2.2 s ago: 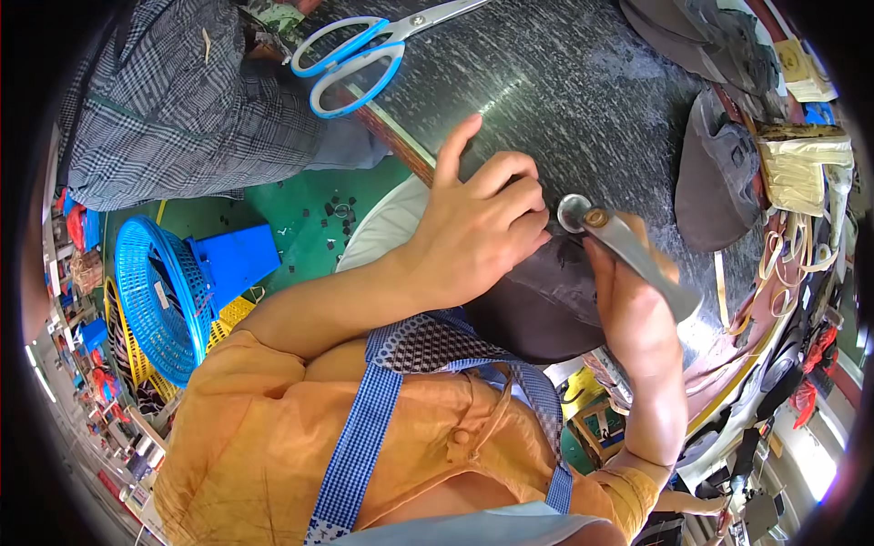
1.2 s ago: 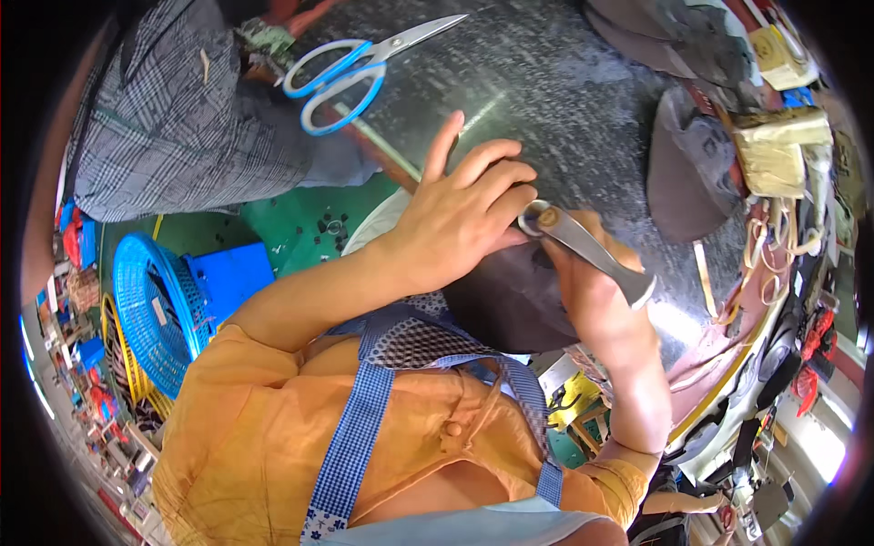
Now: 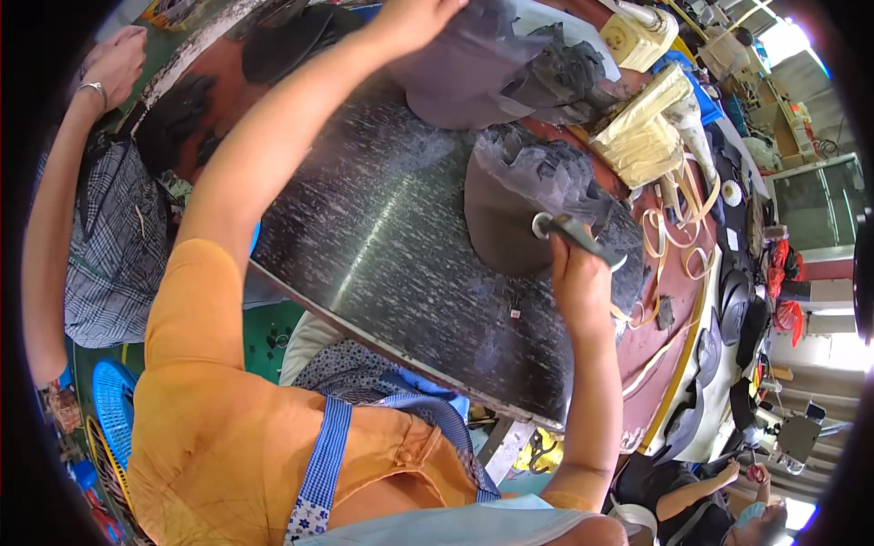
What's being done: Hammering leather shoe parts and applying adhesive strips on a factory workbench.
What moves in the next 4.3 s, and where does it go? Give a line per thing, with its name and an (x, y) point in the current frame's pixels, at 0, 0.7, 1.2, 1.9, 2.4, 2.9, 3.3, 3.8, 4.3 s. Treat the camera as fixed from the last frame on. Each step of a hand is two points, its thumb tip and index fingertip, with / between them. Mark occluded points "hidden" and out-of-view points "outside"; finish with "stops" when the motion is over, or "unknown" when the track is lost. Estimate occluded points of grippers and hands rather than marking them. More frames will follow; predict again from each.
metal hammer with wooden handle: (576, 235) (529, 298) (524, 294) (547, 324) (559, 356) (513, 372) (515, 335) (501, 328) (493, 322)
dark brown leather shoe upper: hidden hidden hidden (488, 342) (445, 349) (407, 363) stops
dark brown leather shoe upper: (464, 71) (418, 353) (416, 354) (397, 337) (418, 168) stops
left hand: outside (421, 298)/(481, 302) (442, 318)/(467, 320) (413, 282)/(429, 285) (481, 243)/(505, 227) (428, 297)/(443, 292) (424, 309)/(439, 305) (423, 309)/(434, 300) (416, 307)/(429, 293)
right hand: (556, 234)/(559, 227) (471, 335)/(492, 310) (473, 327)/(489, 307) (502, 345)/(519, 318) (510, 377)/(526, 357) (493, 373)/(497, 360) (481, 339)/(490, 333) (478, 334)/(482, 317) (476, 324)/(476, 314)

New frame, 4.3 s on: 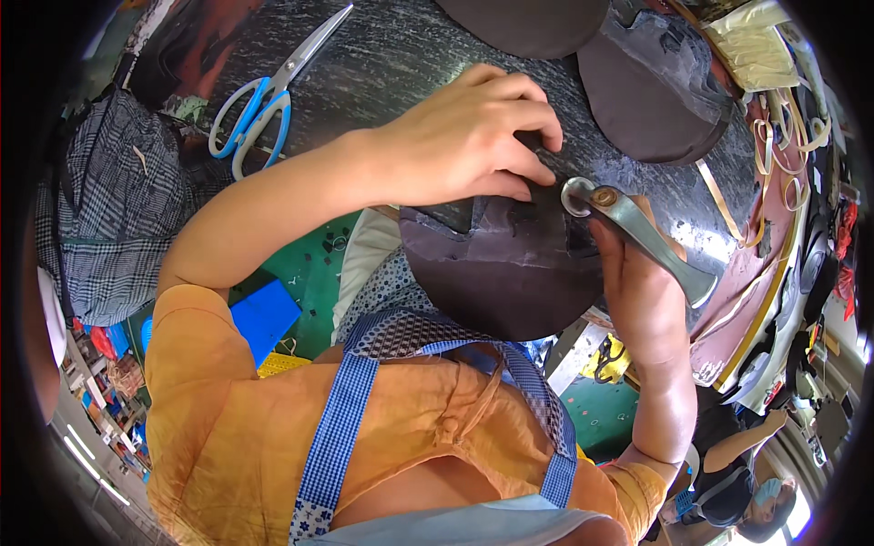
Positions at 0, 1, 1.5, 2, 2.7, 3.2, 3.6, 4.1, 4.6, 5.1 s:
metal hammer with wooden handle: (625, 220) (633, 191) (622, 180) (578, 179) (572, 186) (567, 195) (582, 180) (581, 207) (763, 208) (703, 138)
dark brown leather shoe upper: (503, 265) (523, 274) (524, 272) (504, 267) (511, 270) (513, 272) (517, 276) (512, 269) (617, 125) (641, 80)
dark brown leather shoe upper: (526, 19) (526, 19) (526, 19) (526, 19) (526, 19) (526, 19) (526, 19) (526, 19) (526, 19) outside
left hand: (520, 192)/(539, 173) (505, 207)/(520, 195) (493, 205)/(505, 189) (476, 212)/(481, 188) (485, 222)/(486, 198) (488, 226)/(483, 204) (491, 224)/(486, 212) (485, 227)/(479, 211) (617, 38)/(636, 42) unknown
right hand: (602, 220)/(604, 207) (593, 199)/(598, 185) (585, 186)/(593, 172) (546, 195)/(542, 178) (538, 201)/(533, 182) (549, 193)/(551, 175) (542, 192)/(542, 169) (545, 214)/(536, 188) (741, 207)/(735, 191) (678, 140)/(679, 121)

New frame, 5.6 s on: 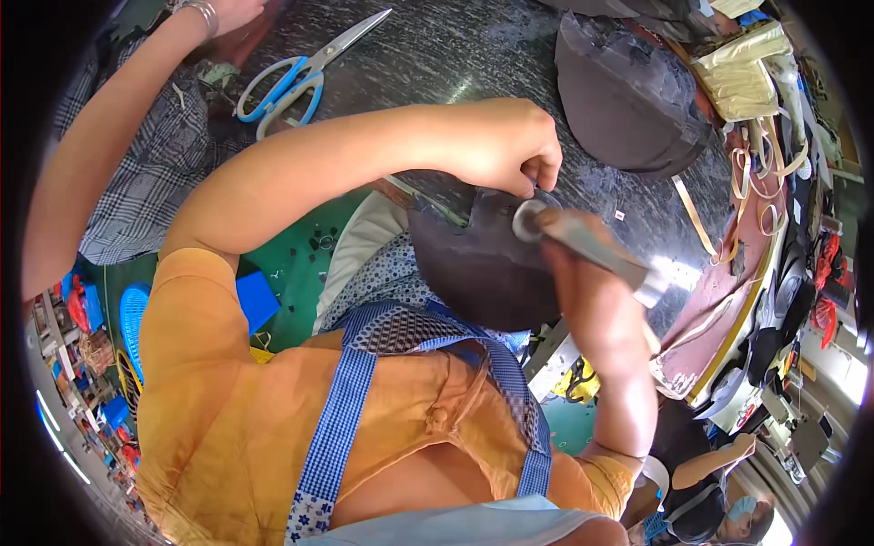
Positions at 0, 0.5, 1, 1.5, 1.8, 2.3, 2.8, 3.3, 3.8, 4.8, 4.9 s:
metal hammer with wooden handle: (580, 242) (603, 265) (623, 225) (610, 223) (599, 219) (593, 204) (587, 194) (578, 177) (558, 173) stops
dark brown leather shoe upper: (489, 259) (489, 259) (501, 261) (504, 263) (495, 255) (497, 255) (500, 258) (507, 264) stops
left hand: (525, 194)/(541, 183) (524, 193)/(541, 199) (510, 200)/(533, 196) (520, 206)/(530, 193) (503, 195)/(523, 180) (500, 193)/(514, 177) (492, 199)/(503, 181) (482, 206)/(491, 189) (476, 208)/(481, 187) (481, 207)/(476, 191) (483, 207)/(478, 195)
right hand: (546, 246)/(548, 222) (581, 263)/(580, 244) (599, 236)/(597, 224) (581, 224)/(591, 207) (577, 218)/(581, 207) (570, 211)/(572, 198) (559, 202)/(559, 186) (552, 178)/(554, 165) (533, 179)/(530, 161) (538, 190)/(543, 178) (534, 186)/(537, 175)

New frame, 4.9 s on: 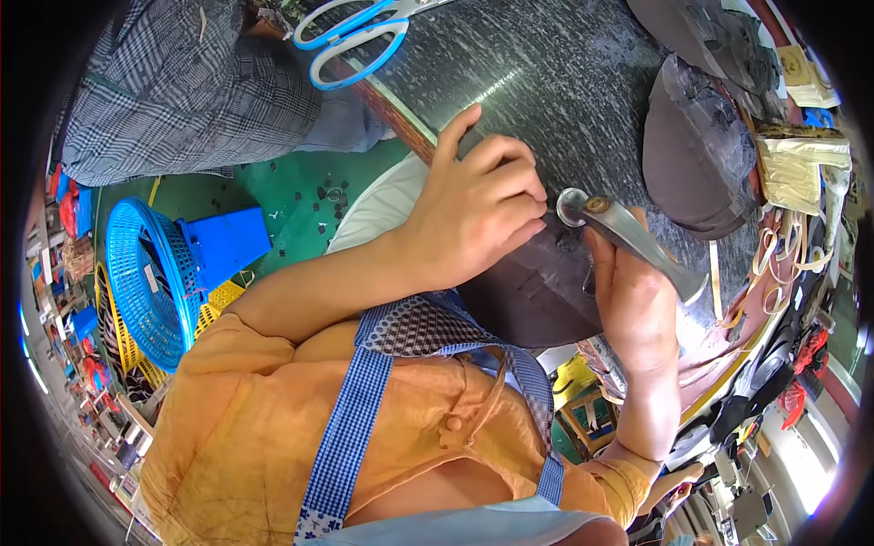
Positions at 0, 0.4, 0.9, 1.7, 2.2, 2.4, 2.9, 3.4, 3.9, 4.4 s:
metal hammer with wooden handle: (623, 228) (628, 222) (608, 229) (717, 230) (715, 225) (711, 219) (625, 310) (638, 285) (643, 279) (621, 301)
dark brown leather shoe upper: (533, 285) (538, 286) (527, 284) (701, 166) stops
dark brown leather shoe upper: hidden hidden hidden (668, 27) (673, 18) (777, 97) (527, 273) (532, 265) (536, 269) (529, 265)
left hand: (532, 227)/(534, 215) (529, 230)/(525, 226) (530, 230)/(526, 220) (694, 22)/(714, 12) outside unknown
right hand: (595, 227)/(601, 216) (596, 221)/(606, 214) (577, 235)/(585, 219) (698, 227)/(704, 213) (695, 214)/(703, 210) (688, 222)/(698, 216) (604, 307)/(613, 289) (608, 279)/(618, 271) (616, 277)/(627, 272) (591, 290)/(604, 275)

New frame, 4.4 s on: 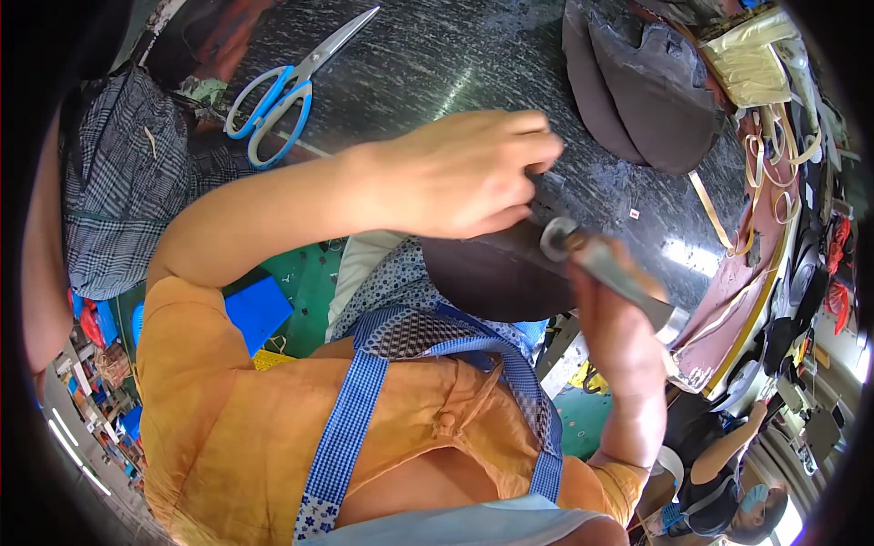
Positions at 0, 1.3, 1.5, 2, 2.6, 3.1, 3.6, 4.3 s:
metal hammer with wooden handle: (605, 268) (629, 255) (633, 251) (636, 235) (636, 216) (637, 199) (618, 183) (580, 171)
dark brown leather shoe upper: (500, 262) (512, 255) (515, 258) (517, 255) (526, 262) (529, 263) (521, 261) (507, 262)
left hand: (512, 215)/(516, 196) (545, 209)/(563, 195) (550, 208)/(554, 196) (534, 199)/(547, 191) (524, 203)/(535, 190) (514, 202)/(529, 191) (496, 208)/(509, 187) (497, 211)/(491, 192)
right hand: (572, 266)/(578, 247) (609, 247)/(616, 236) (619, 242)/(625, 233) (606, 230)/(615, 221) (600, 215)/(608, 208) (599, 203)/(602, 193) (578, 191)/(584, 180) (545, 185)/(554, 174)

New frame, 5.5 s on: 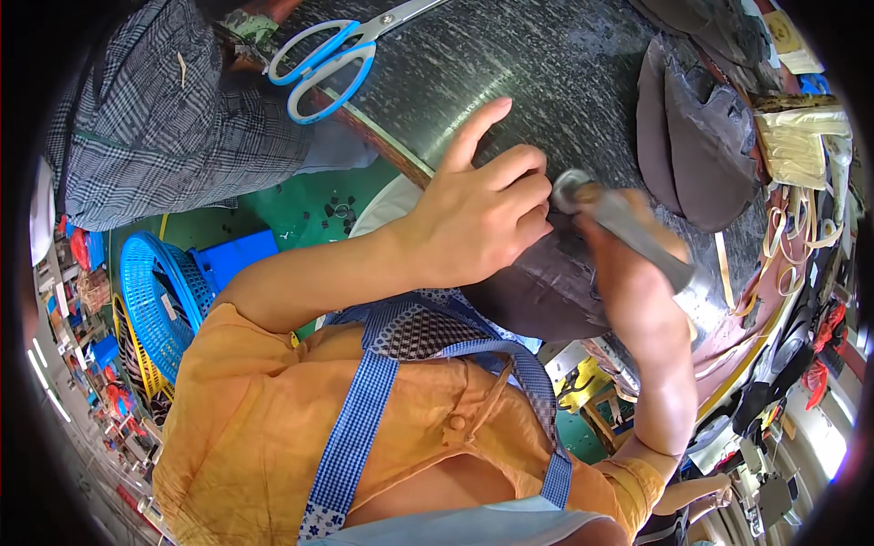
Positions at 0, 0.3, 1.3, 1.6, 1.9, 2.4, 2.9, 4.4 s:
metal hammer with wooden handle: (617, 220) (618, 208) (758, 314) (729, 221) (723, 220) (779, 279) (633, 282) (657, 251)
dark brown leather shoe upper: (539, 284) (538, 280) (583, 252) (699, 142) stops
dark brown leather shoe upper: hidden hidden hidden outside outside (601, 348) (528, 284) (544, 280)
left hand: (532, 233)/(532, 216) (532, 232)/(528, 216) (616, 191)/(636, 185) (708, 23)/(724, 7) outside (680, 277)/(693, 235) (584, 216)/(607, 212) (570, 220)/(589, 203)
right hand: (602, 204)/(614, 204) (593, 211)/(598, 210) (721, 309)/(727, 297) (713, 222)/(714, 210) (706, 211)/(708, 202) (763, 270)/(764, 256) (609, 286)/(610, 265) (630, 246)/(640, 237)

